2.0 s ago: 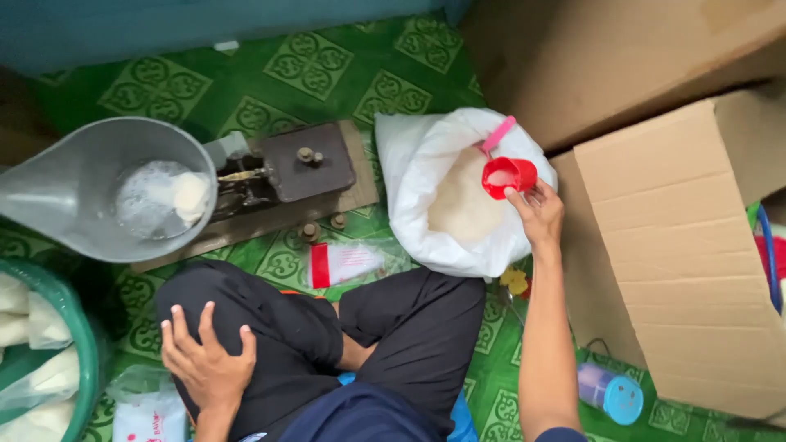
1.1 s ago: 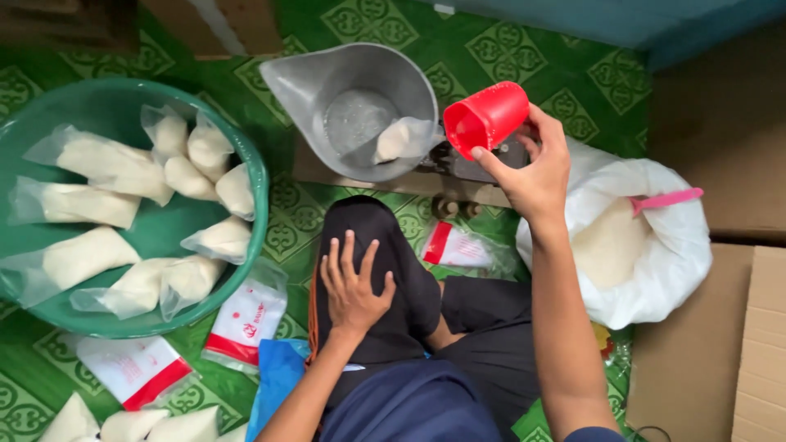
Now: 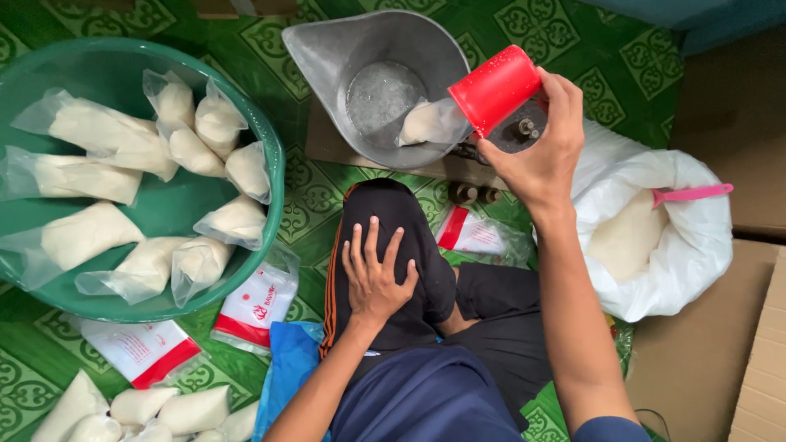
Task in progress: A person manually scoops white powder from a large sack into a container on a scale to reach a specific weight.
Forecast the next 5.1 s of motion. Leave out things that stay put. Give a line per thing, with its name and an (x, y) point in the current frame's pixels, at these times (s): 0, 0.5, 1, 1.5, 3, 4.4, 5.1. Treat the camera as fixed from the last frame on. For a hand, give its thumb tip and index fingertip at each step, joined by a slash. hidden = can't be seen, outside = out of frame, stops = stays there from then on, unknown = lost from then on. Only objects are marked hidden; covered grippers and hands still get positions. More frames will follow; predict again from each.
red plastic cup: (495, 90) (529, 111) (704, 236) (661, 246) (714, 256) (648, 155) (509, 99)
left hand: (410, 260)/(400, 228) (414, 264)/(406, 231) (427, 264)/(419, 235) (438, 263)/(432, 235) (441, 259)/(432, 233) (419, 266)/(410, 234) (412, 263)/(404, 233)
right hand: (485, 132)/(537, 73) (518, 136)/(558, 100) (698, 248)/(724, 242) (639, 262)/(687, 245) (707, 264)/(728, 265) (648, 176)/(681, 150) (495, 139)/(548, 81)

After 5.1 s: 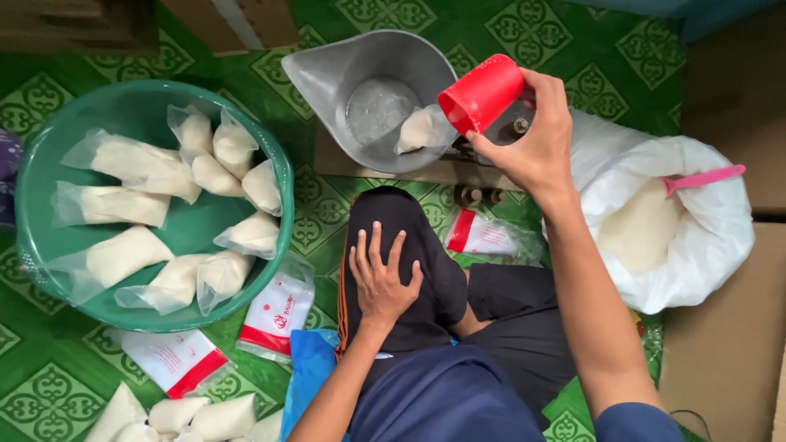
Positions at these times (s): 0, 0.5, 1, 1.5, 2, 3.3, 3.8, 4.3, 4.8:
red plastic cup: (481, 95) (475, 91) (473, 91) (469, 91) (471, 94) (671, 222) (640, 219) (709, 240) (733, 235)
left hand: (413, 261)/(403, 232) (413, 261)/(402, 232) (414, 263)/(402, 232) (414, 262)/(402, 231) (414, 263)/(402, 232) (438, 260)/(428, 235) (442, 259)/(427, 235) (439, 259)/(428, 234) (436, 261)/(427, 234)
right hand: (474, 133)/(515, 74) (467, 131)/(508, 70) (466, 131)/(507, 71) (464, 132)/(504, 71) (464, 133)/(506, 72) (647, 235)/(691, 225) (624, 233)/(645, 222) (702, 254)/(728, 247) (734, 251)/(746, 241)

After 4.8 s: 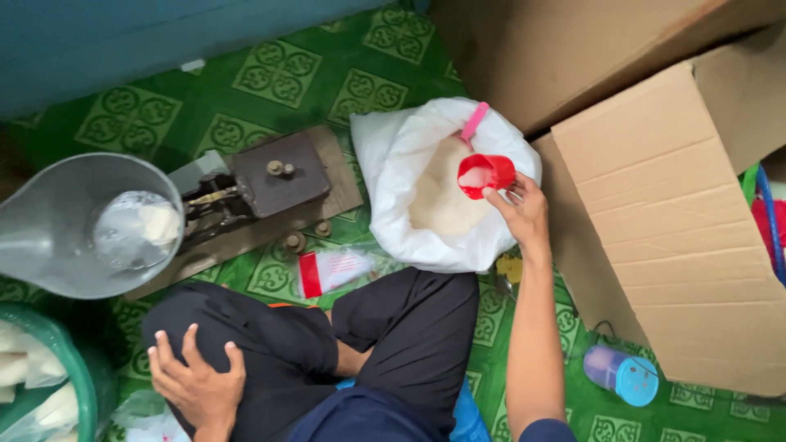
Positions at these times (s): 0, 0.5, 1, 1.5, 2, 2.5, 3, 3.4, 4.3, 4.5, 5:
red plastic cup: (486, 174) (328, 170) (117, 202) (64, 219) (57, 222) (78, 213) (229, 182) (443, 179) (429, 205) stops
left hand: (224, 345)/(192, 329) (218, 356)/(180, 338) (213, 361)/(177, 343) (211, 361)/(176, 340) (209, 362)/(176, 340) (211, 362)/(176, 341) (219, 359)/(184, 339) (220, 351)/(186, 335) (224, 350)/(189, 333) (221, 356)/(183, 338) (206, 360)/(173, 340)
right hand: (487, 191)/(505, 172) (351, 188)/(371, 148) (151, 235)/(171, 162) (130, 245)/(102, 175) (129, 245)/(89, 178) (130, 243)/(121, 171) (241, 204)/(275, 156) (442, 196)/(476, 168) (435, 209)/(467, 179) (368, 214)/(383, 183) (136, 231)/(117, 200)

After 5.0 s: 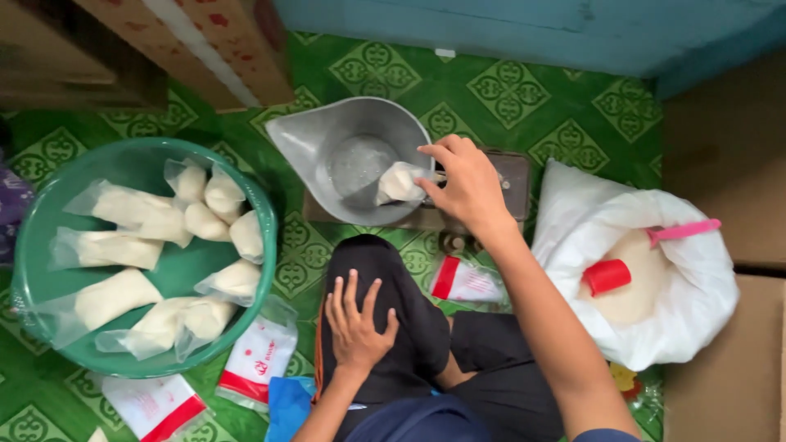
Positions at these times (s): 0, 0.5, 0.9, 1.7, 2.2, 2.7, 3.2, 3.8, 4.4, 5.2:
red plastic cup: (607, 276) (607, 276) (607, 276) (607, 276) (614, 277) (605, 274) (661, 286) (688, 296) (636, 235) (422, 151)
left hand: (390, 309)/(378, 279) (387, 307)/(376, 278) (389, 310)/(377, 279) (392, 313)/(380, 282) (401, 311)/(391, 284) (405, 312)/(395, 286) (407, 312)/(396, 285) (445, 343)/(443, 323) (443, 346)/(445, 333) (444, 345)/(441, 335)
right hand: (418, 181)/(421, 150) (409, 160)/(408, 157) (413, 158)/(416, 156) (470, 201)/(478, 180) (614, 285)/(648, 271) (581, 276)/(621, 277) (651, 293)/(671, 288) (688, 302)/(702, 304) (638, 247)/(664, 231) (406, 185)/(454, 134)

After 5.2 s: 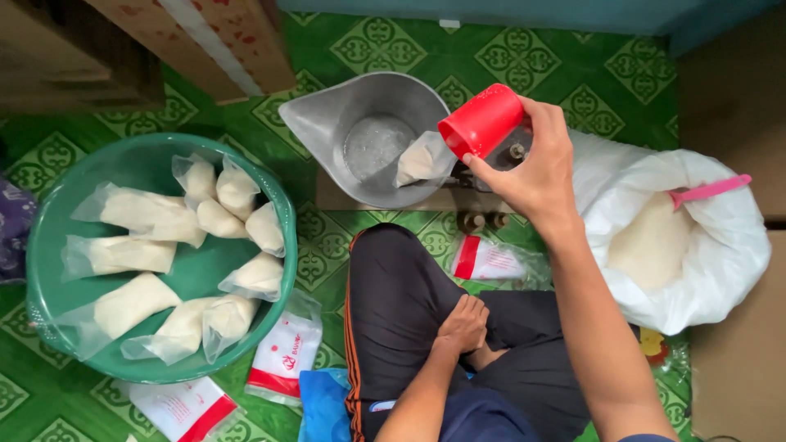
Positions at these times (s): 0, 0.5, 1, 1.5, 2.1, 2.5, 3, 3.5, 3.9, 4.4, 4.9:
red plastic cup: (481, 122) (453, 120) (450, 122) (507, 136) (781, 242) (712, 233) (680, 234) (749, 252) (757, 253) (746, 207) (586, 142)
right hand: (465, 159)/(516, 100) (450, 162)/(490, 96) (447, 163)/(486, 98) (490, 157)/(525, 124) (730, 247)/outside (659, 249)/(710, 233) (639, 250)/(652, 240) (718, 265)/(740, 256) (740, 267)/(758, 259) (734, 225)/(753, 207) (573, 158)/(602, 121)

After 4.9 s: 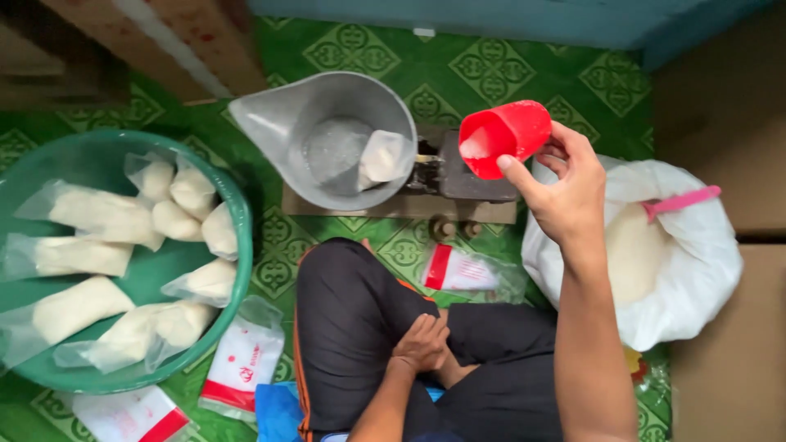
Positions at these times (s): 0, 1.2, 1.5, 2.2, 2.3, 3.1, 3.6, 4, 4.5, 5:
red plastic cup: (505, 138) (401, 119) (399, 119) (415, 125) (428, 128) (693, 253) (645, 238) (643, 246) (697, 262) (707, 261)
right hand: (506, 158)/(538, 122) (399, 156)/(429, 93) (399, 159)/(427, 94) (409, 155)/(446, 106) (425, 153)/(457, 112) (664, 266)/(722, 258) (630, 255)/(673, 230) (625, 258)/(641, 255) (695, 274)/(717, 270) (717, 274)/(725, 269)

